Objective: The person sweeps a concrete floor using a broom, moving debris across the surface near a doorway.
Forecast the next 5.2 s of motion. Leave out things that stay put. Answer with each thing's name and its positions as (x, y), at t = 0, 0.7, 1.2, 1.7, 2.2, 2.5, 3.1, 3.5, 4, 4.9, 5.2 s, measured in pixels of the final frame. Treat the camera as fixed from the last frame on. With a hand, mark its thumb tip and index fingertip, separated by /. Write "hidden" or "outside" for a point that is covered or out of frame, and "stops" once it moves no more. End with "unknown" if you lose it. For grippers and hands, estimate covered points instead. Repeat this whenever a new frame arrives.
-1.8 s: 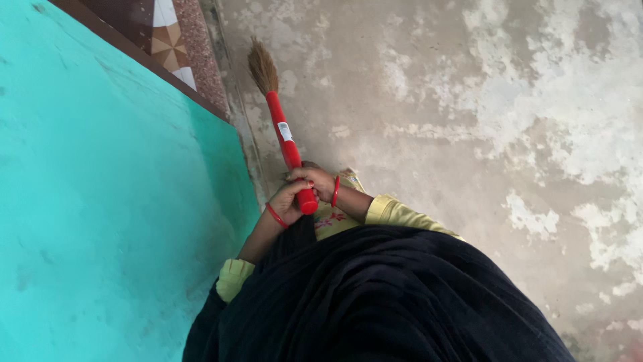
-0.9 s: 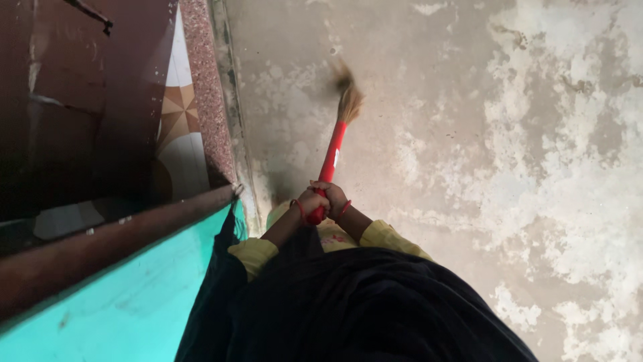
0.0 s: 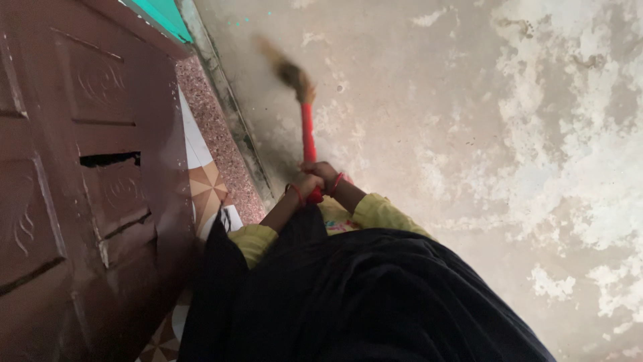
grass broom with red handle: (307, 121) outside outside outside outside outside outside outside outside outside outside
left hand: (324, 183)/(323, 184) (282, 61)/(281, 60) outside outside outside outside outside outside outside outside outside
right hand: (300, 162)/(299, 168) (254, 43)/(255, 49) outside outside outside outside outside outside outside outside outside

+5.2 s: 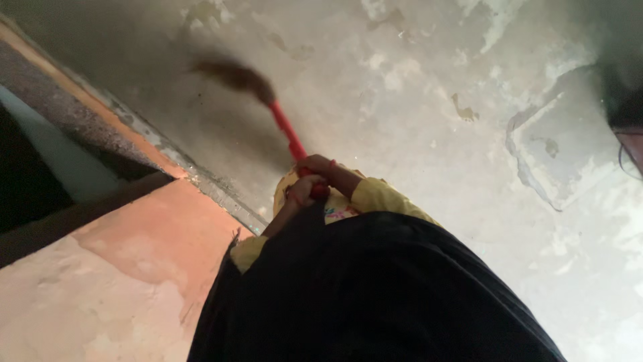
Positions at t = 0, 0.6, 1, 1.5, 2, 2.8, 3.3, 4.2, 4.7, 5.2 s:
grass broom with red handle: (279, 116) (271, 17) outside outside outside outside outside outside outside outside
left hand: (326, 182)/(331, 180) (285, 129)/(284, 120) (286, 63)/(290, 65) outside outside outside outside outside outside outside
right hand: (293, 169)/(290, 168) (266, 113)/(262, 108) (257, 57)/(255, 57) outside outside outside outside outside outside outside

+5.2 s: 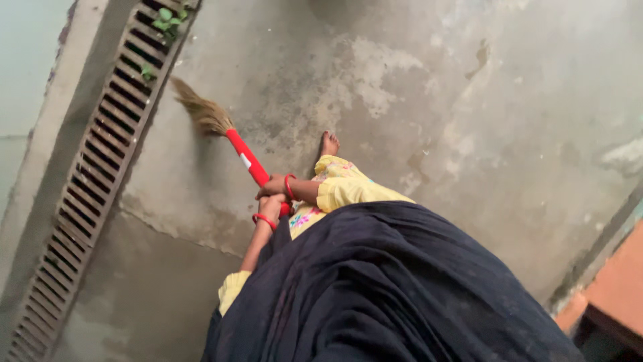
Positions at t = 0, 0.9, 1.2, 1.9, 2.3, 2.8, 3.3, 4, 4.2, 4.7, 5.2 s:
grass broom with red handle: (238, 142) outside outside outside outside outside outside outside outside outside outside
left hand: (287, 197)/(289, 197) (296, 53)/(297, 51) (285, 21)/(286, 21) outside outside outside outside outside outside outside outside
right hand: (259, 197)/(268, 194) (281, 18)/(290, 23) outside outside outside outside outside outside outside outside outside

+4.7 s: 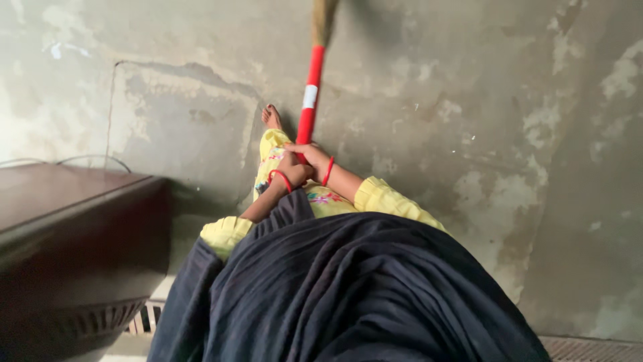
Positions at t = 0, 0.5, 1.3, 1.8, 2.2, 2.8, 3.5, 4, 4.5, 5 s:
grass broom with red handle: (315, 72) (274, 29) outside outside outside outside outside outside outside outside
left hand: (310, 169)/(307, 162) (277, 111)/(280, 113) (277, 26)/(279, 30) outside outside outside outside outside outside outside
right hand: (290, 148)/(289, 148) (255, 94)/(255, 100) (260, 5)/(258, 18) outside outside outside outside outside outside outside

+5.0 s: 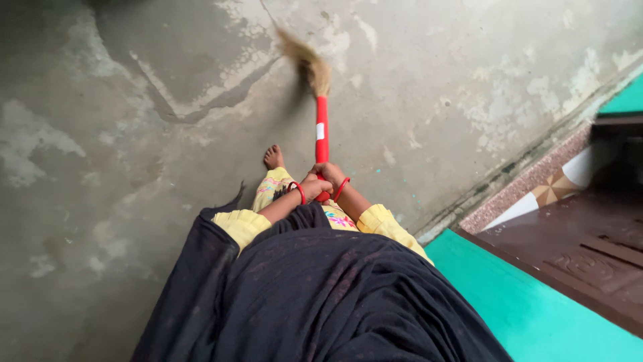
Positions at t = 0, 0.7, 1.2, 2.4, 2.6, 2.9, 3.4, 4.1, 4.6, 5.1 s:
grass broom with red handle: (321, 109) (269, 80) (310, 10) outside outside outside outside outside outside outside
left hand: (330, 188)/(328, 181) (299, 149)/(299, 151) (287, 99)/(289, 97) outside outside outside outside outside outside outside
right hand: (313, 170)/(311, 172) (272, 136)/(269, 135) (276, 73)/(278, 74) outside outside outside outside outside outside outside

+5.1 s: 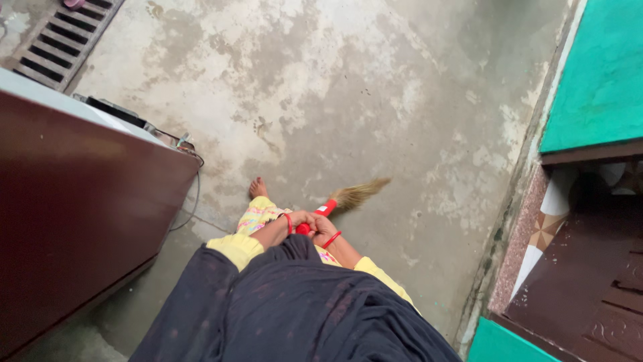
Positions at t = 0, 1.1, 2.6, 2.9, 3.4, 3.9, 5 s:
grass broom with red handle: (330, 205) (264, 106) (250, 58) (275, 47) (383, 79) (363, 129) (438, 121)
left hand: (316, 229)/(317, 228) (313, 141)/(313, 142) (292, 81)/(294, 85) (315, 87)/(316, 89) (327, 131)/(328, 132) (313, 134)/(313, 136) (404, 108)/(403, 109)
right hand: (301, 209)/(296, 215) (286, 139)/(285, 141) (270, 81)/(267, 87) (293, 74)/(288, 80) (333, 103)/(333, 103) (319, 119)/(318, 122) (407, 101)/(402, 101)

